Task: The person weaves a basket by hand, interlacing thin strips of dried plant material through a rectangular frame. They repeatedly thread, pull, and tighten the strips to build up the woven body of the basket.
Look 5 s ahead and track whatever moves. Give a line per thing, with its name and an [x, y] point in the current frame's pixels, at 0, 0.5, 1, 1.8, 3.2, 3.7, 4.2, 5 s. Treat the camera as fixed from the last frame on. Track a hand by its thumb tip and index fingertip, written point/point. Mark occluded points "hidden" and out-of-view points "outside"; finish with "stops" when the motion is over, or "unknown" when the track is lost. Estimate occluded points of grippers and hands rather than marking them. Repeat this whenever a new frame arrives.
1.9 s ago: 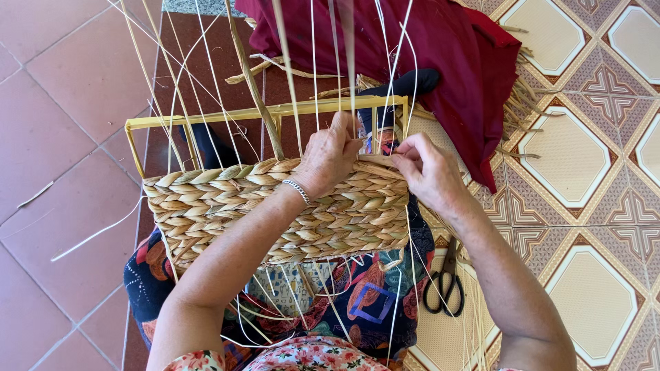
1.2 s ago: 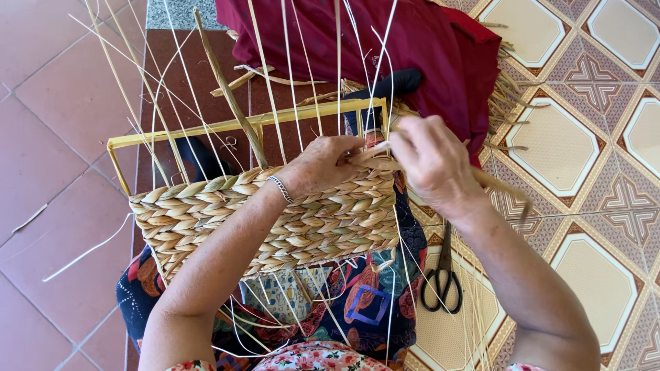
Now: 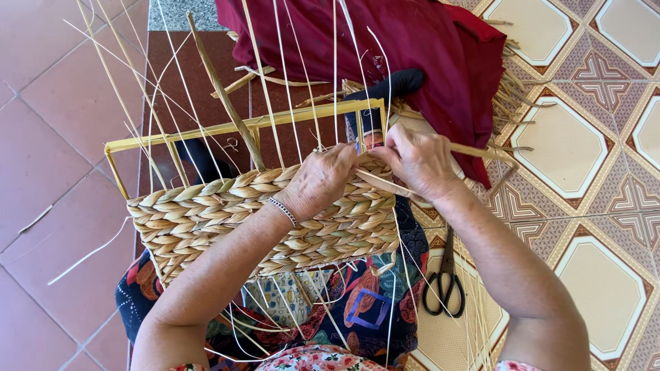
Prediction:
left hand: [353, 164]/[350, 160] [338, 130]/[333, 108] [368, 170]/[366, 154] [368, 159]/[369, 146] [359, 141]/[356, 123] [361, 137]/[358, 124] [371, 152]/[366, 146] [356, 194]/[366, 176]
right hand: [370, 152]/[390, 144] [390, 172]/[387, 166] [386, 160]/[384, 141] [381, 140]/[394, 123] [378, 117]/[387, 122] [391, 149]/[401, 151] [383, 114]/[385, 110] [521, 94]/[526, 81]

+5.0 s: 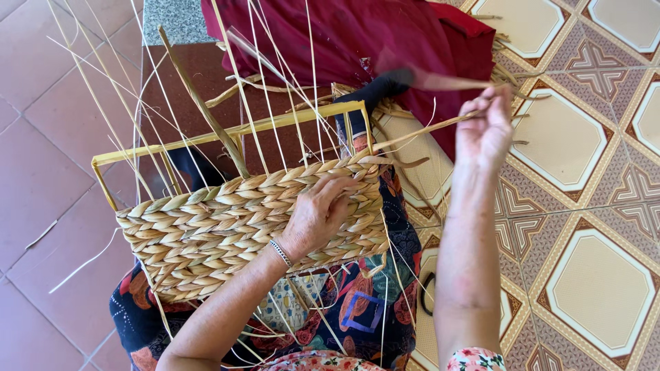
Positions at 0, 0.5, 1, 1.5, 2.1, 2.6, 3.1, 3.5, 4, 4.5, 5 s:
woven basket on yellow rectangular frame: [247, 211] [245, 210] [242, 211] [242, 215] [244, 215] [255, 186] [256, 181] [245, 188] [248, 198] [247, 211] [246, 208]
dark red cloth: [384, 47] [384, 47] [384, 47] [384, 47] [384, 47] [374, 38] [364, 34] [351, 44] stops
narrow dried plant strip: hidden hidden hidden hidden hidden hidden hidden [410, 121] [458, 71] [379, 154] [363, 149]
left hand: [344, 201]/[352, 183] [355, 150]/[360, 143] [348, 158]/[353, 149] [346, 172]/[353, 146] [349, 160]/[345, 140] [346, 166]/[353, 151] [343, 170]/[349, 151] [333, 172]/[338, 151] [345, 159]/[350, 153] [361, 141]/[349, 160] [370, 151]/[362, 148]
right hand: [504, 93]/[508, 80] [387, 159]/[388, 173] [378, 142]/[382, 140] [366, 134]/[371, 129] [381, 134]/[369, 142] [431, 142]/[437, 136] [415, 108]/[413, 107] [408, 129]/[408, 128] [484, 98]/[485, 96] [374, 144]/[360, 139] [375, 143]/[364, 137]

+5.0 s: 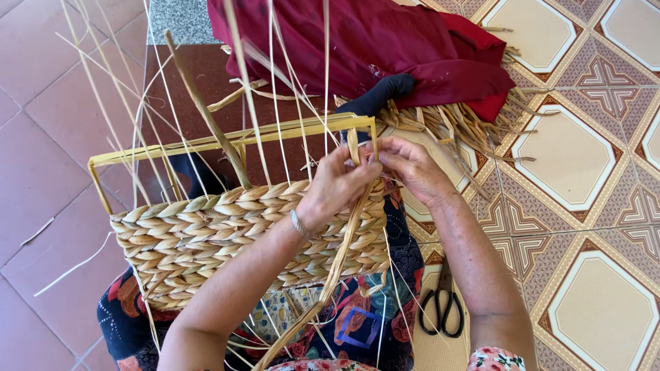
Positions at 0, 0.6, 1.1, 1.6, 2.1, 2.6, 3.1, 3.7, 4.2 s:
narrow dried plant strip: [369, 165] [303, 190] [347, 179] [365, 158] [354, 171] [359, 170] [333, 180] [332, 153] [338, 193]
left hand: [376, 168]/[369, 165] [256, 201]/[257, 197] [300, 195]/[302, 196] [359, 158]/[352, 148] [347, 191]/[346, 170] [319, 191]/[313, 187] [342, 181]/[345, 165] [350, 174]/[344, 143] [326, 182]/[319, 146]
right hand: [382, 158]/[371, 150] [402, 163]/[397, 158] [377, 166]/[363, 149] [374, 157]/[367, 152] [350, 164]/[349, 158] [356, 148]/[360, 144] [354, 165]/[345, 155] [362, 155]/[361, 152] [347, 156]/[349, 157]

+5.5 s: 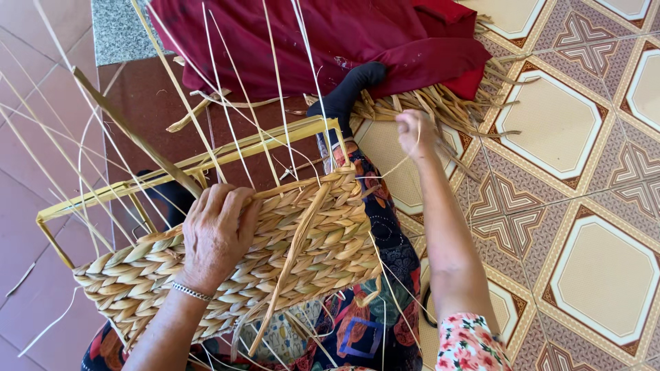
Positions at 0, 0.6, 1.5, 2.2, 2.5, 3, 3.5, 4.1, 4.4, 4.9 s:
woven basket on yellow rectangular frame: [225, 240] [222, 241] [214, 289] stops
wide flat dried plant strip: [438, 139] [415, 133] [326, 219] [275, 240] [270, 248] [268, 257] [266, 269] [257, 266] [255, 284] [250, 280]
left hand: [258, 201]/[249, 193] [253, 204]/[248, 191] [257, 196]/[272, 187] [158, 276]/[81, 284] [234, 264]/[222, 245] [232, 287]/[226, 279] [217, 301]/[208, 281] [230, 288]/[237, 280] [204, 307]/[201, 288] [235, 298]/[244, 299]
right hand: [403, 128]/[395, 119] [407, 134]/[410, 135] [379, 247]/[378, 238] [318, 233]/[307, 220] [315, 236]/[310, 225] [307, 230]/[311, 229] [305, 267]/[297, 256] [279, 262]/[269, 249] [289, 274]/[291, 280] [268, 272]/[261, 257]

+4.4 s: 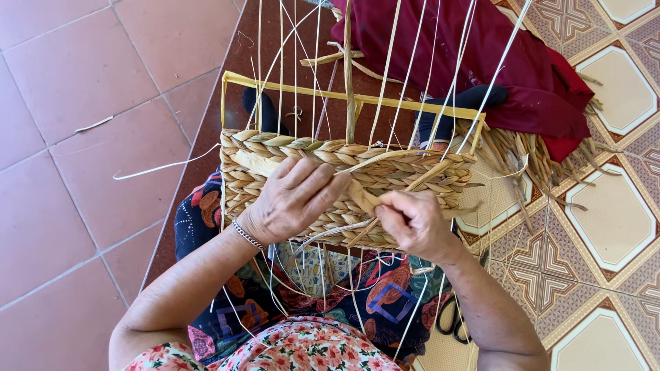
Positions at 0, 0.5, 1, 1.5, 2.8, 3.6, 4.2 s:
wide flat dried plant strip: [363, 197] [362, 191] [366, 198] [370, 203] [392, 185] [379, 198] [351, 218]
left hand: [324, 191]/[343, 170] [345, 199]/[346, 205] [344, 204]/[349, 192] [363, 216]/[372, 185] [312, 186]/[318, 169] [299, 153]/[294, 155] [323, 167]/[314, 166]
right hand: [380, 207]/[379, 213] [379, 192]/[381, 177] [386, 197]/[384, 197] [384, 196]/[382, 191] [426, 192]/[429, 169] [413, 209]/[409, 222] [382, 243]/[364, 267]

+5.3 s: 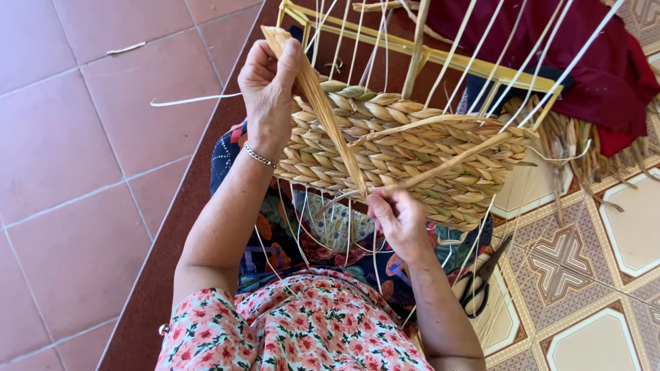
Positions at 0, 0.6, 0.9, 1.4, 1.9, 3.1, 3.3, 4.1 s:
wide flat dried plant strip: [345, 155] [324, 183] [337, 189] [284, 164] [283, 154] [359, 98] [335, 89] [349, 83]
left hand: [295, 48]/[295, 55] [293, 53]/[292, 66] [313, 75]/[314, 83] [204, 8]/[207, 21] outside/[188, 6] [462, 113]/[463, 105] [478, 120]/[481, 109] [451, 166]/[495, 154]
right hand: [372, 201]/[370, 201] [345, 218]/[332, 229] [328, 161]/[317, 169] [307, 211]/[297, 228] [332, 234]/[321, 248] [505, 121]/[510, 116] [504, 132]/[510, 128] [501, 123]/[515, 111]

